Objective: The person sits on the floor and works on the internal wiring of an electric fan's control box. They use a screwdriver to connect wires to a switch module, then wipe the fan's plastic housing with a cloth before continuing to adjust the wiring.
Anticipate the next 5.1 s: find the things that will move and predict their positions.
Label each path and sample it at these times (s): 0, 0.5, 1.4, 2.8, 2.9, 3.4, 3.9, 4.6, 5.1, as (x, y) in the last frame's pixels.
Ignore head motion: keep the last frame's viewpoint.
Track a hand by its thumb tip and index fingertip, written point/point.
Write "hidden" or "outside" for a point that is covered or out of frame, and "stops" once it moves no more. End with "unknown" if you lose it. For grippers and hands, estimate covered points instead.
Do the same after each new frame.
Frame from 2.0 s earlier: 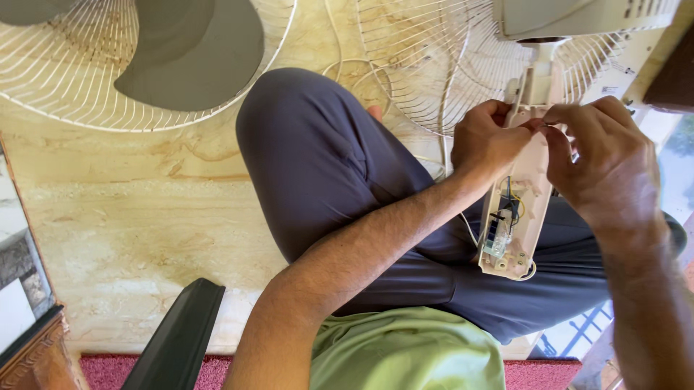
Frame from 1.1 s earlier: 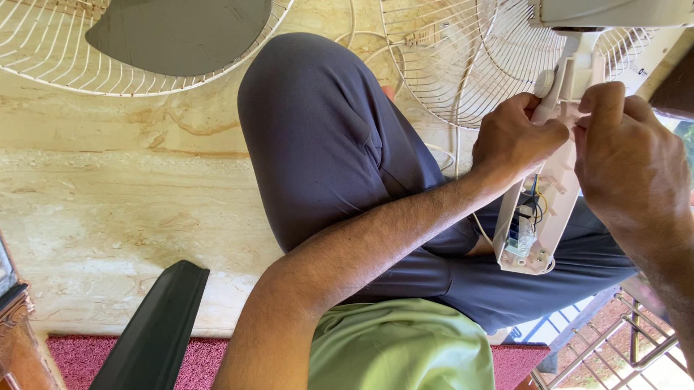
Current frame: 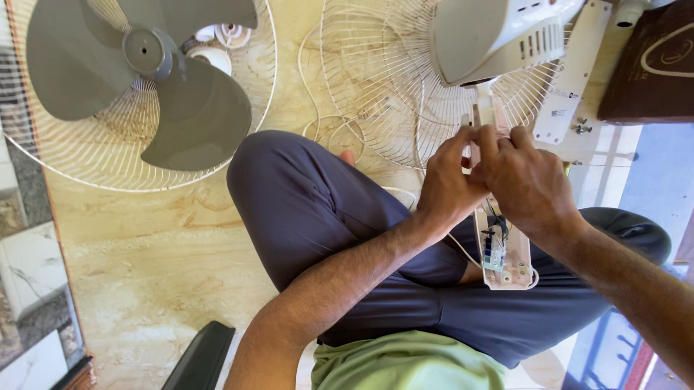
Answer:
white plastic fan control box housing: (499, 206) (496, 208) (490, 202) (486, 203) (486, 204) (483, 204) (481, 203) stops
left hand: (496, 171)/(481, 133) (481, 160)/(487, 146) (480, 161)/(478, 145) (471, 165)/(478, 151) (468, 164)/(477, 151) (468, 160)/(479, 145) (471, 153)/(478, 147) (485, 145)/(486, 145) (476, 143)/(478, 137)
right hand: (494, 168)/(496, 137) (504, 154)/(504, 139) (500, 163)/(532, 141) (486, 161)/(510, 143) (483, 158)/(511, 147) (481, 157)/(505, 148) (483, 152)/(504, 149) (485, 149)/(509, 152) (482, 148)/(511, 141)

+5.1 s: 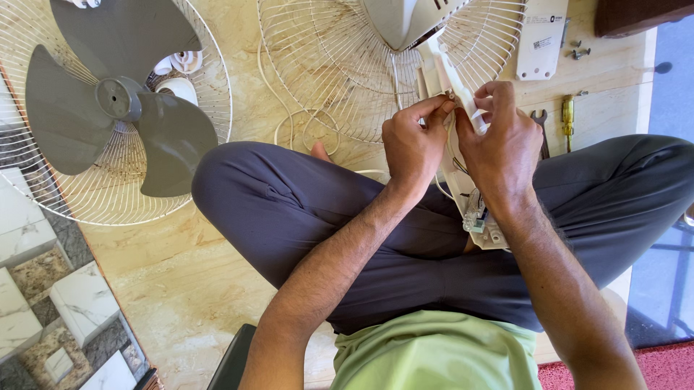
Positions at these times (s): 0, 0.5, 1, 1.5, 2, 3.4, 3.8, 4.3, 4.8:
yellow-handled screwdriver: (567, 120) (567, 120) (567, 120) (567, 120) (567, 120) (567, 120) (574, 98) (503, 144) (472, 142)
right hand: (458, 107)/(484, 91) (461, 108)/(485, 91) (462, 116)/(488, 99) (460, 119)/(483, 102) (464, 118)/(487, 96) (569, 106)/(584, 93) (563, 107)/(580, 89) (519, 141)/(541, 133) (492, 142)/(487, 142)

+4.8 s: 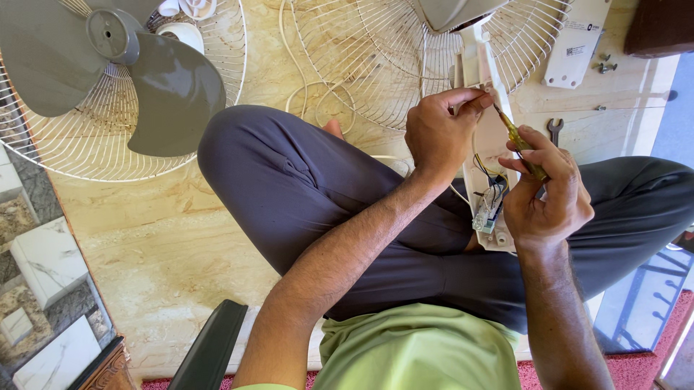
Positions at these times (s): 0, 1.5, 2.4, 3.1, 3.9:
white plastic fan control box housing: (491, 158) (505, 161) (511, 167) stops
yellow-handled screwdriver: (520, 146) (473, 145) (344, 172) (410, 150) (386, 157)
left hand: (489, 98)/(485, 94) (489, 115)/(492, 94) (494, 111)/(496, 97) (493, 117)/(491, 91) (492, 118)/(491, 89)
right hand: (537, 149)/(534, 149) (532, 131)/(531, 133) (500, 139)/(514, 139) (532, 132)/(546, 122) (519, 128)/(531, 126)

